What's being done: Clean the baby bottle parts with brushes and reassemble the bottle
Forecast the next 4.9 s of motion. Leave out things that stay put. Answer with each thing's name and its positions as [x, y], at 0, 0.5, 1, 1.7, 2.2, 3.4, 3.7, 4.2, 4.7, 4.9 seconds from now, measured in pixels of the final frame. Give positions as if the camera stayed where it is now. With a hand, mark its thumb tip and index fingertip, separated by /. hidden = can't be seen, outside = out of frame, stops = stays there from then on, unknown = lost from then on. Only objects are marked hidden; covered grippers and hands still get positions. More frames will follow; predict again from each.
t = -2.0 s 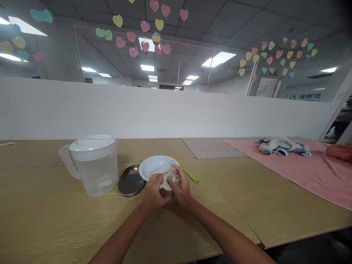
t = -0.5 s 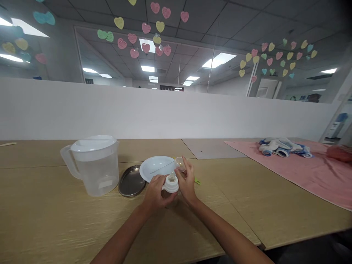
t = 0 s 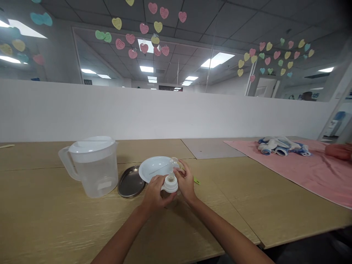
white bottle collar ring: [171, 183] [171, 183] [171, 183] [171, 181] [171, 181] [173, 172] [179, 166] [192, 164] [172, 185] [174, 178]
clear silicone nipple: [171, 177] [171, 177] [171, 177] [171, 175] [171, 176] [173, 168] [180, 166] [196, 167] [174, 190] [177, 179]
small translucent bottle straw insert: hidden hidden hidden hidden hidden hidden hidden hidden [163, 192] [164, 181]
left hand: [174, 192]/[172, 179] [175, 191]/[172, 179] [175, 192]/[172, 178] [173, 191]/[163, 165] [174, 192]/[165, 167] [174, 192]/[169, 172] [174, 191]/[172, 176] [168, 189]/[168, 174] [163, 187]/[168, 183] [163, 182]/[168, 178]
right hand: [175, 170]/[179, 159] [174, 171]/[176, 160] [176, 170]/[172, 167] [168, 182]/[171, 169] [176, 178]/[176, 164] [173, 179]/[175, 167] [177, 173]/[183, 164] [188, 173]/[201, 168] [171, 196]/[174, 190] [171, 189]/[178, 177]

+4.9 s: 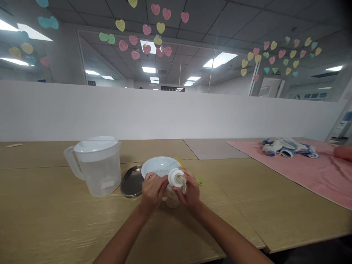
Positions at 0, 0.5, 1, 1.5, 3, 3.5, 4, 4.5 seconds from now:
white bottle collar ring: [177, 178] [185, 166] [180, 167] [176, 171] [171, 194] [172, 196] [170, 192] [155, 174]
clear silicone nipple: [180, 180] [188, 163] [182, 162] [177, 168] [175, 189] [177, 191] [180, 188] [187, 168]
small translucent bottle straw insert: [167, 182] [156, 167] [156, 174] hidden [159, 172] [159, 172] [159, 172] hidden
left hand: [166, 182]/[171, 179] [152, 168]/[154, 166] [156, 175]/[159, 176] [163, 181]/[164, 167] [179, 200]/[176, 183] [179, 200]/[177, 186] [177, 200]/[175, 182] [161, 175]/[156, 169]
right hand: [174, 189]/[181, 178] [182, 172]/[190, 163] [179, 172]/[183, 163] [176, 177]/[177, 166] [179, 184]/[176, 188] [179, 181]/[178, 188] [181, 176]/[179, 184] [190, 163]/[187, 165]

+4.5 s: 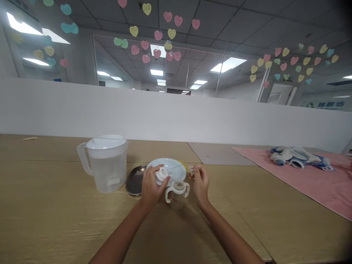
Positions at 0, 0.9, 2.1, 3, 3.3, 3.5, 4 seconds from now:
clear silicone nipple: [193, 171] [179, 177] [170, 173] stops
translucent plastic pitcher: [108, 163] [108, 163] [119, 157] [127, 155] [121, 150] [137, 151] [151, 159]
left hand: [166, 177]/[161, 170] [159, 177]/[160, 175] [133, 164]/[110, 155] [140, 164]/[114, 154] [137, 161]/[102, 157] [146, 167]/[118, 155] [151, 175]/[137, 159]
right hand: [196, 166]/[192, 169] [183, 170]/[179, 175] [180, 177]/[177, 183] stops

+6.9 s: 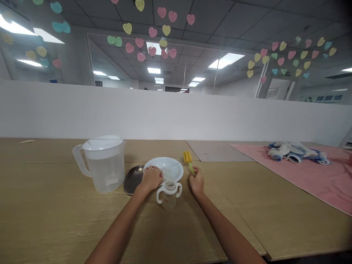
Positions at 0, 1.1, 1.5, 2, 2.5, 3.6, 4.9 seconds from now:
clear dome bottle cap: hidden hidden hidden hidden hidden [165, 169] [155, 174]
small translucent bottle straw insert: [162, 175] [155, 162] [153, 160] [153, 159] [139, 158] [132, 190] [132, 190]
yellow sponge brush with green handle: [190, 164] [173, 167] [167, 175] [175, 161] [174, 163] [177, 162] [167, 173]
left hand: [160, 178]/[163, 180] [157, 166]/[157, 163] [153, 164]/[154, 162] [153, 164]/[152, 162] [139, 160]/[138, 159] [159, 172]/[165, 165] [153, 170]/[153, 170]
right hand: [193, 173]/[192, 167] [183, 175]/[177, 171] [180, 178]/[173, 175] [186, 172]/[181, 168] [186, 172]/[181, 169] [188, 172]/[183, 168] [182, 176]/[174, 173]

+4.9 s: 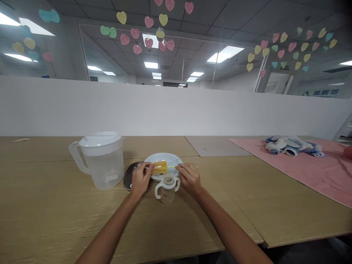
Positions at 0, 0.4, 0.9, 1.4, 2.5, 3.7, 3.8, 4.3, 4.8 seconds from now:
clear dome bottle cap: [155, 169] [150, 159] [146, 166] [136, 165] [132, 169] stops
clear silicone nipple: hidden hidden hidden hidden [168, 167] [147, 165] [145, 165] [154, 166] [145, 170]
yellow sponge brush with green handle: [167, 168] [167, 160] [171, 158] [167, 164] [175, 155] [167, 164] [168, 162] stops
left hand: [152, 165]/[153, 165] [151, 166]/[150, 157] [151, 167]/[144, 157] [139, 165]/[136, 155] [165, 170]/[171, 167] [152, 164]/[147, 159] [150, 163]/[146, 160] [156, 167]/[155, 164] [136, 166]/[137, 168]
right hand: [182, 171]/[174, 168] [181, 170]/[174, 164] [183, 168]/[177, 164] [183, 172]/[176, 168] [186, 165]/[182, 161] [177, 170]/[174, 167] stops

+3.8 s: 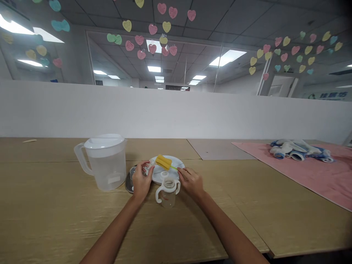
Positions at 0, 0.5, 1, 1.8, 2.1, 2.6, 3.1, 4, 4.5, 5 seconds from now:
white bottle collar ring: [164, 175] [164, 175] [164, 175] [164, 175] [165, 175] [157, 178] [155, 171] [143, 164] hidden hidden
clear silicone nipple: [147, 168] [156, 169] [147, 173] [133, 178] [133, 178] [133, 178] [133, 178] hidden hidden hidden
left hand: [152, 166]/[148, 162] [158, 170]/[157, 166] [138, 168]/[139, 170] [162, 175]/[166, 173] [161, 176]/[166, 171] [163, 176]/[160, 178] [160, 171]/[157, 172] [145, 163]/[148, 161] [140, 174]/[137, 169] [139, 173]/[136, 168]

